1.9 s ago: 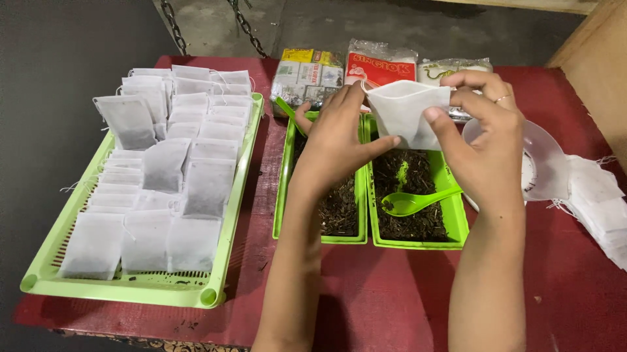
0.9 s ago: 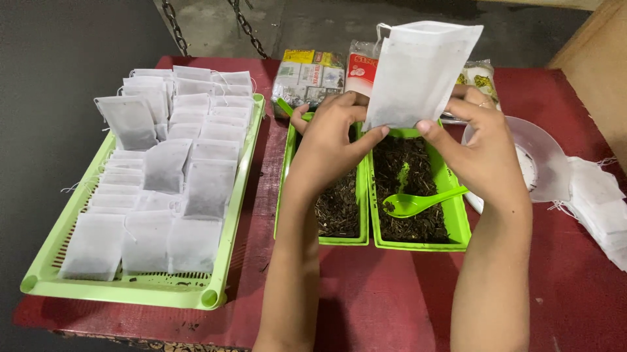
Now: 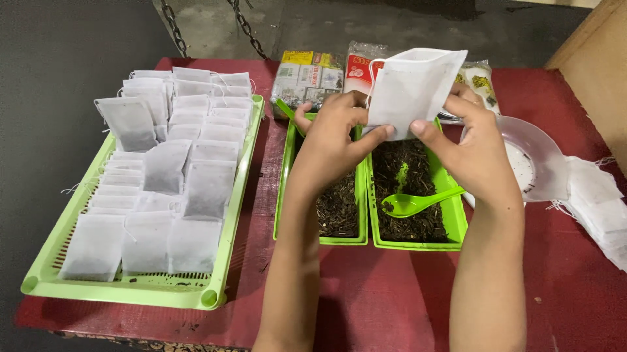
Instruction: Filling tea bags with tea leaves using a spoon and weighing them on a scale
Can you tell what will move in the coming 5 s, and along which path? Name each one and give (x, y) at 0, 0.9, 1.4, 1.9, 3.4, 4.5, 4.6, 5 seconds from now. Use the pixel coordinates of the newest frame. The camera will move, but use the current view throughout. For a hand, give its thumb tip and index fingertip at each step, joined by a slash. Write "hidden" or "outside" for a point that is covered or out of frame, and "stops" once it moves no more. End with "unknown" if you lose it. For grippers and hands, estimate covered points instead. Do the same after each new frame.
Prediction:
white drawstring tea bag: (410, 94) (410, 105) (405, 95) (414, 95) (419, 88) (403, 101) (407, 111) (406, 102)
left hand: (393, 130)/(382, 137) (411, 151)/(388, 156) (399, 127)/(396, 120) (396, 115)/(393, 114) (399, 129)/(395, 122) (393, 119)/(381, 89) (399, 122)/(397, 124) (396, 115)/(399, 123)
right hand: (414, 119)/(412, 96) (406, 126)/(408, 106) (416, 114)/(411, 103) (408, 117)/(410, 106) (416, 114)/(418, 103) (409, 117)/(400, 103) (412, 117)/(408, 103) (419, 112)/(414, 101)

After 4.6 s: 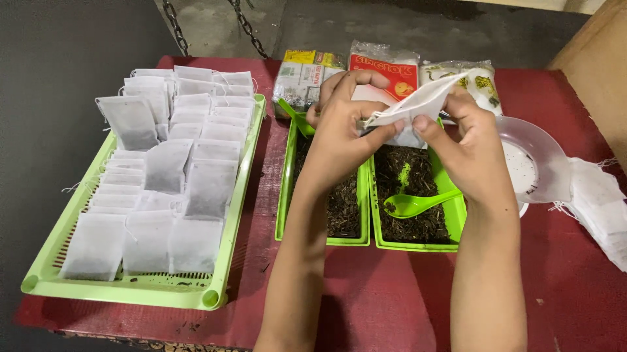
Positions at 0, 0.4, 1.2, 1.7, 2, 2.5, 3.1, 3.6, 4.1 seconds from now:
white drawstring tea bag: (411, 111) (410, 102) (411, 138) (419, 130) (417, 134) (404, 129) (410, 137) (405, 141) (405, 143)
left hand: (404, 122)/(401, 124) (401, 115)/(404, 123) (401, 120)/(398, 111) (413, 123)/(374, 103) (408, 119)/(398, 107) (394, 107)/(390, 102) (404, 117)/(395, 114) (403, 122)/(390, 118) (409, 122)/(394, 113)
right hand: (417, 117)/(413, 103) (424, 112)/(419, 102) (417, 125)/(427, 117) (426, 112)/(431, 101) (417, 116)/(428, 113) (421, 123)/(414, 100) (420, 119)/(436, 111) (418, 122)/(427, 113) (426, 117)/(429, 113)

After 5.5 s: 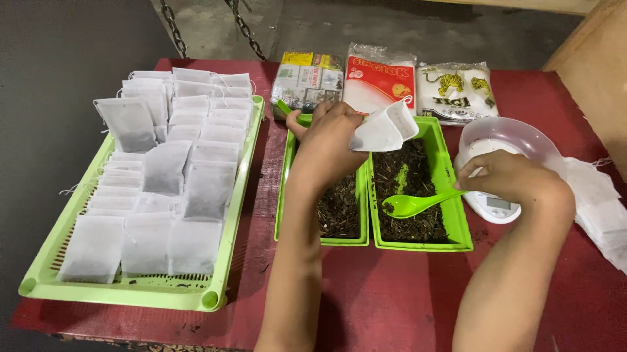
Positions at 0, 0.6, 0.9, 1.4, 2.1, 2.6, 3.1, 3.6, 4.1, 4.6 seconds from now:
white drawstring tea bag: (384, 128) (386, 130) (387, 131) (387, 132) (387, 135) (368, 149) (387, 155) (390, 124) (370, 98) (375, 101)
green plastic spoon: (417, 203) (400, 189) (417, 170) (405, 202) (418, 192) (438, 157) (445, 132) (458, 99) (436, 172) (426, 195)
left hand: (359, 147)/(362, 137) (362, 153)/(364, 135) (362, 152)/(363, 138) (362, 155)/(365, 139) (359, 148)/(364, 150) (336, 169)/(338, 164) (366, 178)/(357, 182) (390, 149)/(370, 137) (374, 129)/(342, 112) (373, 131)/(346, 112)
right hand: (460, 185)/(462, 191) (401, 172)/(403, 173) (422, 162)/(425, 158) (402, 183)/(408, 194) (441, 166)/(421, 177) (485, 133)/(465, 132) (491, 109)/(471, 118) (503, 106)/(488, 110) (455, 148)/(447, 154) (470, 165)/(460, 172)

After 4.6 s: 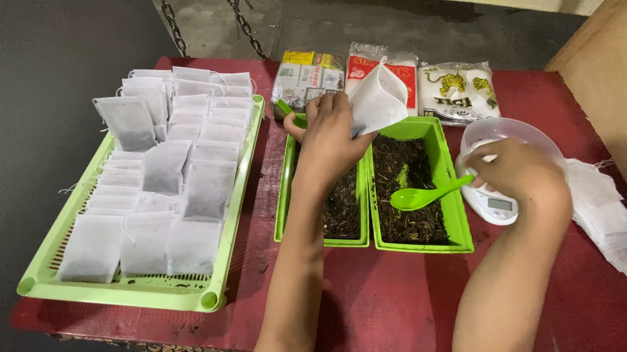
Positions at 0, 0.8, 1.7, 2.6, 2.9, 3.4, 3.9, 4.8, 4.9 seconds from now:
white drawstring tea bag: (376, 101) (403, 100) (420, 94) (395, 96) (398, 105) (425, 81) (442, 91) (422, 113) (422, 113)
green plastic spoon: (426, 196) (412, 187) stops
left hand: (374, 131)/(347, 112) (411, 149)/(371, 101) (408, 148)/(391, 111) (409, 137)/(398, 122) (399, 134)/(395, 115) (402, 127)/(391, 122) (403, 128)/(385, 123) (408, 127)/(410, 128) (410, 126)/(406, 124)
right hand: (471, 166)/(461, 172) (420, 118)/(427, 110) (418, 133)/(418, 119) (420, 123)/(413, 109) (415, 132)/(414, 118) (415, 127)/(409, 111) (404, 135)/(407, 123) (420, 121)/(421, 112) (422, 121)/(421, 117)

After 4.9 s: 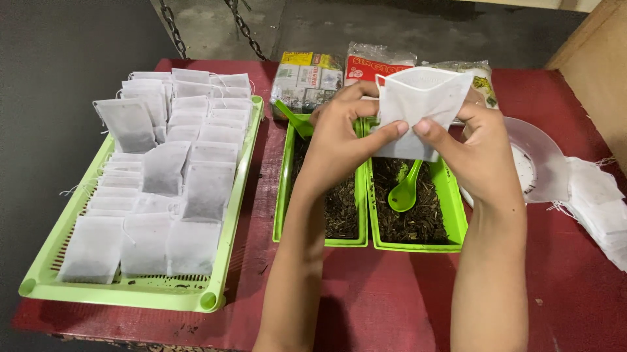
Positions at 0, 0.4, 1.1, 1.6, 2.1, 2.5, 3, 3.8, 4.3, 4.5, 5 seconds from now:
white drawstring tea bag: (417, 111) (415, 104) (409, 113) (414, 106) (412, 110) (414, 106) (414, 100) (405, 101) (408, 105) (415, 104) (404, 112)
left hand: (405, 125)/(401, 122) (409, 133)/(400, 139) (406, 125)/(405, 122) (409, 153)/(403, 143) (411, 149)/(397, 145) (417, 148)/(402, 126) (406, 135)/(398, 124) (407, 131)/(403, 126) (397, 121)/(395, 125) (399, 122)/(398, 124) (377, 116)/(367, 120)
right hand: (418, 120)/(416, 116) (425, 112)/(419, 128) (417, 120)/(413, 116) (421, 111)/(413, 100) (415, 126)/(415, 98) (421, 118)/(410, 116) (422, 112)/(418, 101) (416, 116)/(408, 102) (415, 118)/(409, 100) (417, 115)/(412, 108) (421, 119)/(421, 112)

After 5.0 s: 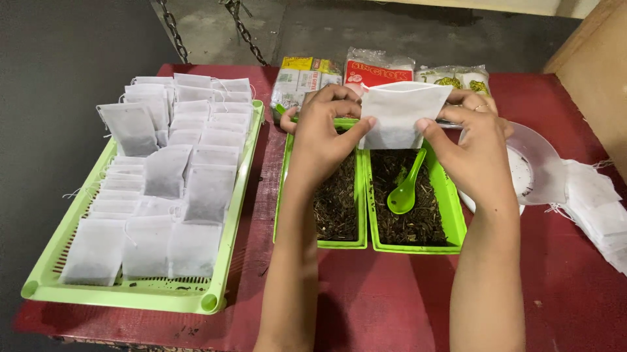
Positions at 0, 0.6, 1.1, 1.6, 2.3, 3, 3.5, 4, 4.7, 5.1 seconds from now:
white drawstring tea bag: (402, 116) (398, 124) (402, 121) (486, 130) (531, 150) (514, 145) (514, 146) (515, 146) (530, 143) (498, 125)
left hand: (375, 120)/(366, 124) (370, 131)/(365, 135) (378, 128)/(375, 128) (457, 134)/(453, 132) (501, 144)/(500, 145) (485, 128)/(484, 115) (507, 130)/(490, 121) (513, 128)/(502, 115) (509, 131)/(507, 125) (474, 112)/(472, 104)
right hand: (419, 123)/(418, 116) (420, 131)/(426, 135) (427, 131)/(433, 126) (517, 146)/(523, 138) (561, 165)/(562, 161) (558, 153)/(564, 147) (548, 142)/(557, 130) (546, 144)/(552, 131) (564, 146)/(570, 144) (534, 123)/(543, 124)

